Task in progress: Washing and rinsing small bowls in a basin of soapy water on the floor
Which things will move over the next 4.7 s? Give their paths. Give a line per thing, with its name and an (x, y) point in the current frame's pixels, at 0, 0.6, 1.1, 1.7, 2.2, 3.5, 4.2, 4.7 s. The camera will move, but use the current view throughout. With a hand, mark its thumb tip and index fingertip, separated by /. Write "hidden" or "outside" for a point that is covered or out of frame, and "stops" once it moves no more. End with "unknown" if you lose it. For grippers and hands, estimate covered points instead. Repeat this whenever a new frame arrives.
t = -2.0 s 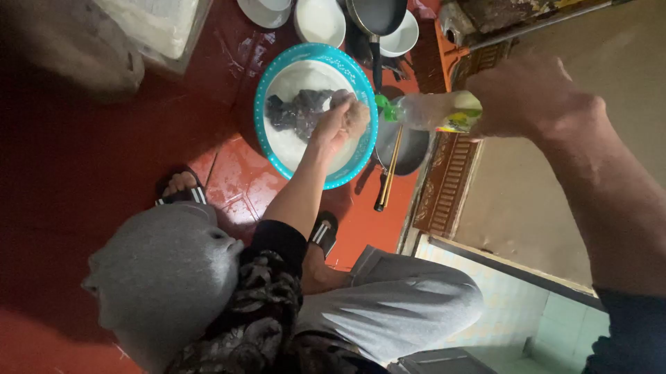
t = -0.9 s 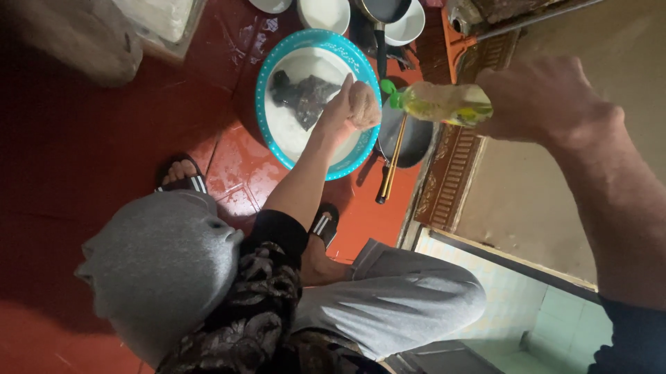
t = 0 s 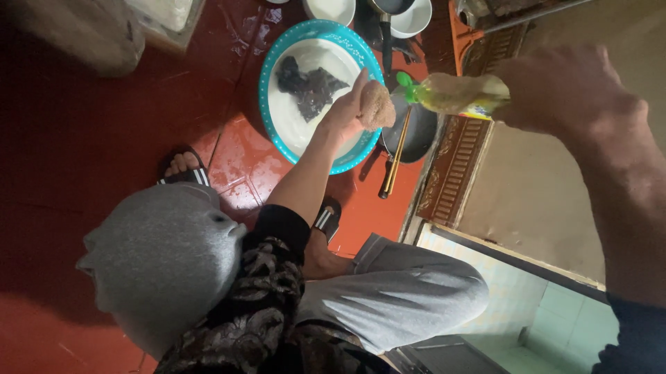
dish soap bottle with green cap: (458, 96) (459, 102) (432, 139) (470, 205) (449, 207) stops
beige scrubbing cloth: (377, 106) (376, 109) (384, 129) (341, 100) (357, 100) (343, 69) (347, 72) (358, 94)
small black frying pan: (390, 3) (390, 3) (390, 3) (390, 3) (390, 3) outside (520, 71) (471, 126)
left hand: (361, 72)/(380, 93) (363, 77)/(380, 90) (398, 105)/(402, 105) (344, 78)/(345, 74) (361, 72)/(357, 79) (343, 67)/(336, 50) (345, 53)/(352, 56) (365, 71)/(357, 77)
right hand: (518, 108)/(517, 93) (508, 114)/(531, 107) (436, 171)/(442, 143) (452, 198)/(472, 201) (438, 207)/(451, 207) (414, 38)/(427, 44) (515, 108)/(499, 120) (436, 171)/(436, 179)

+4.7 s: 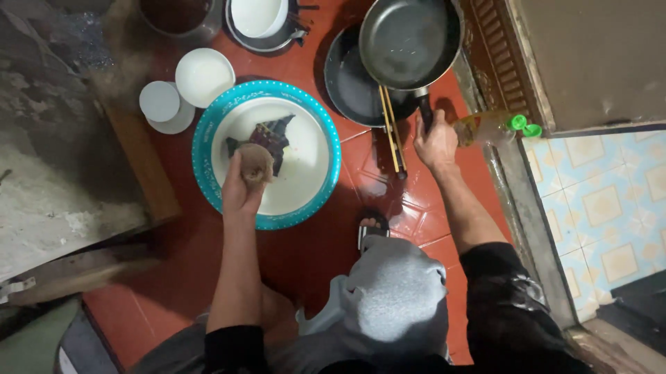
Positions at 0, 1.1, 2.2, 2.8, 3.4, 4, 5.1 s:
beige scrubbing cloth: (255, 163) (278, 151) (305, 140) (311, 145) (344, 155) (370, 153) (331, 145)
small black frying pan: (410, 39) (394, 74) stops
small white bowl: (205, 77) (205, 77) (211, 70) (208, 70) (228, 125) (301, 160) (300, 162)
left hand: (234, 151)/(244, 152) (266, 145)/(266, 134) (208, 99)/(190, 103) (190, 83)/(178, 63) (215, 146)/(194, 119) (282, 177)/(275, 167) (286, 171)/(282, 170)
right hand: (418, 119)/(431, 122) (356, 138)/(366, 116) (302, 129)/(298, 129) (305, 141)/(303, 135) (332, 146)/(331, 142) (370, 162)/(364, 127) (327, 152)/(330, 137)

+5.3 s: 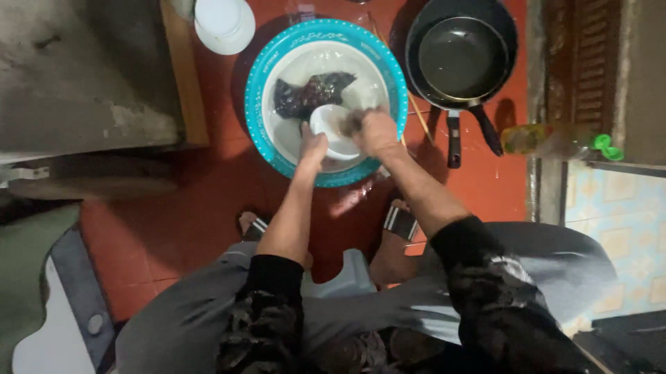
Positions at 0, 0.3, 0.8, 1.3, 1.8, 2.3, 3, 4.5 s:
beige scrubbing cloth: (351, 125) (326, 121) (337, 116) (329, 120) (325, 109) (333, 130) (341, 123) (321, 125)
small white bowl: (335, 132) (339, 133) (343, 123) (342, 123) (346, 124) (326, 106) (326, 121) (325, 112)
left hand: (322, 133)/(305, 124) (334, 136)/(317, 120) (325, 133)/(307, 110) (323, 133)/(306, 108) (317, 124)/(314, 99) (301, 121)/(285, 96) (298, 120)/(289, 112) (296, 110)/(288, 108)
right hand: (354, 132)/(353, 124) (326, 127)/(320, 118) (331, 125)/(327, 118) (324, 125)/(319, 122) (322, 123)/(326, 121) (329, 126)/(336, 134) (341, 124)/(354, 107) (318, 137)/(312, 133)

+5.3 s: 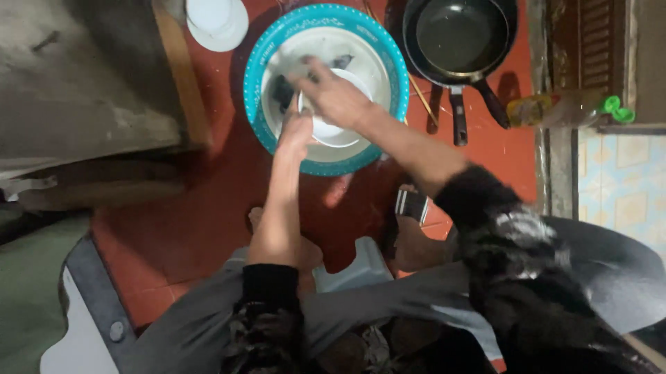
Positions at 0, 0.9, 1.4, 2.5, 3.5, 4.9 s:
beige scrubbing cloth: (302, 81) (324, 84) (343, 89) (334, 107) hidden (346, 114)
small white bowl: (336, 109) (331, 102) (337, 108) (327, 100) (312, 89) (320, 93)
left hand: (309, 112)/(302, 86) (301, 108)/(302, 76) (309, 97)/(312, 71) (300, 89)/(289, 86) (307, 113)/(305, 108) (306, 109)/(291, 98)
right hand: (316, 103)/(290, 74) (346, 80)/(349, 65) (356, 93)/(354, 80) (331, 120)/(335, 118) (350, 66)/(344, 61) (338, 102)/(344, 95)

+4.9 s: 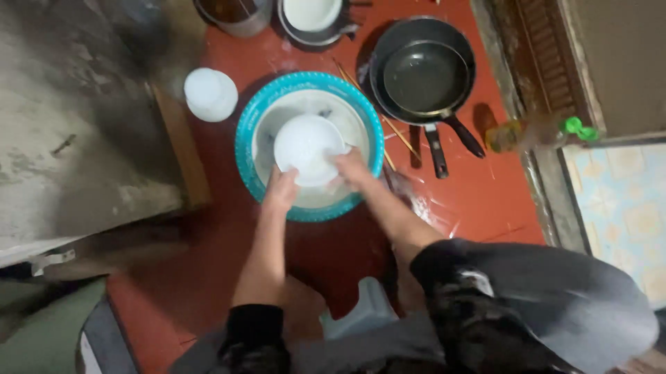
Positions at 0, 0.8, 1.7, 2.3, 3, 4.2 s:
beige scrubbing cloth: (335, 166) (341, 170) (312, 163) (319, 168) (353, 123) (363, 117)
small white bowl: (309, 150) (316, 136) (315, 160) (321, 160) (335, 158) (330, 156)
left hand: (298, 166)/(284, 157) (300, 156)/(281, 139) (303, 167)/(299, 150) (305, 169)/(289, 152) (313, 166)/(304, 152) (328, 169)/(315, 151)
right hand: (326, 156)/(331, 149) (328, 145)/(337, 148) (315, 174)/(308, 160) (313, 184)/(318, 174) (367, 123)/(358, 116) (379, 120)/(372, 115)

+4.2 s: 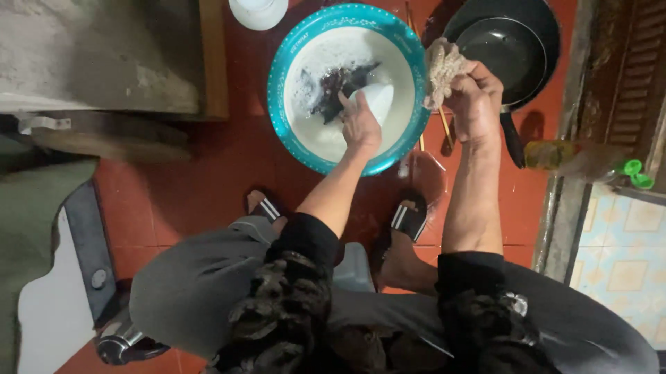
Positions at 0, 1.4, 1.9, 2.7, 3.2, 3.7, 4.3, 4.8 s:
beige scrubbing cloth: (442, 71) (441, 65) (422, 44) (411, 68) (410, 75) (432, 59) (484, 35) (481, 43)
small white bowl: (373, 105) (378, 102) (264, 4) (249, 46) (253, 83) (258, 75) stops
left hand: (367, 118)/(361, 94) (362, 115)/(363, 85) (216, 5)/(263, 22) (245, 69)/(245, 76) (253, 106)/(254, 104) (240, 85)/(226, 95) outside outside
right hand: (458, 80)/(454, 71) (459, 79)/(457, 65) (438, 60)/(434, 36) (421, 77)/(418, 63) (422, 82)/(419, 69) (443, 70)/(442, 54) (496, 58)/(498, 32) (488, 64)/(496, 40)

